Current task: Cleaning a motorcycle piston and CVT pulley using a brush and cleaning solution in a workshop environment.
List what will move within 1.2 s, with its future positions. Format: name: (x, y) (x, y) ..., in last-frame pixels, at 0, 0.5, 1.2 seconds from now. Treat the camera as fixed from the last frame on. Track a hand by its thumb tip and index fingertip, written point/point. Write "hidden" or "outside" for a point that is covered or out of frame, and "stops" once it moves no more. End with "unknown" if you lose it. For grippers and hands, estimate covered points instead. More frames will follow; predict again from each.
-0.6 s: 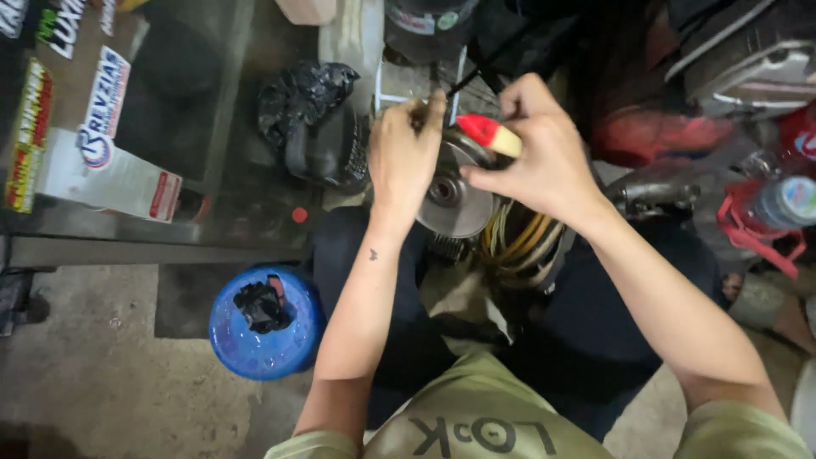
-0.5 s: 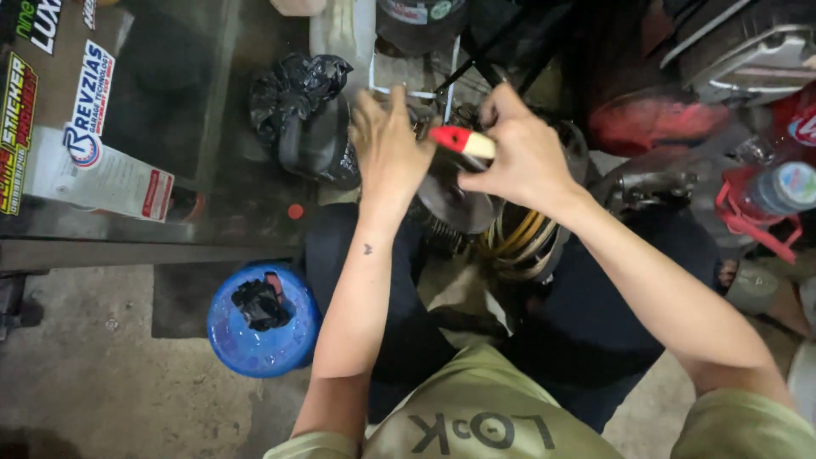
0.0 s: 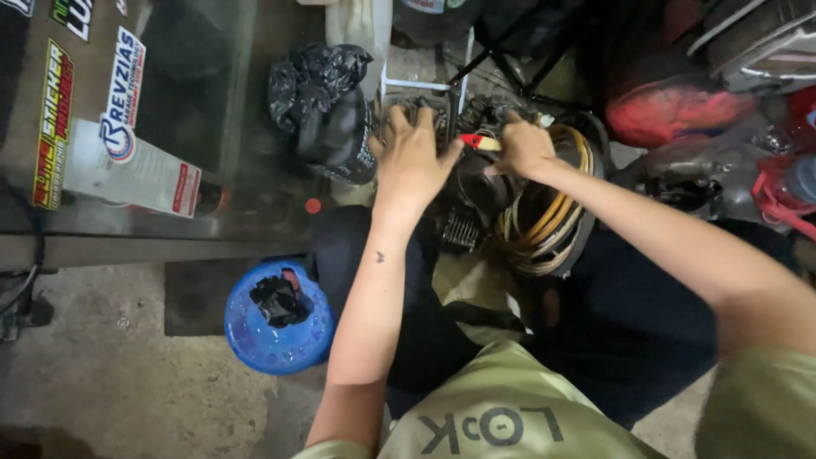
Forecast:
round metal CVT pulley: (486, 185) (457, 134) (486, 135)
brush with red-tipped wooden handle: (485, 143) (484, 97) (532, 133)
left hand: (459, 146)/(430, 120) (448, 146)/(422, 126) (448, 155)/(423, 135)
right hand: (494, 169)/(508, 147) (468, 123)/(497, 110) (505, 146)/(514, 156)

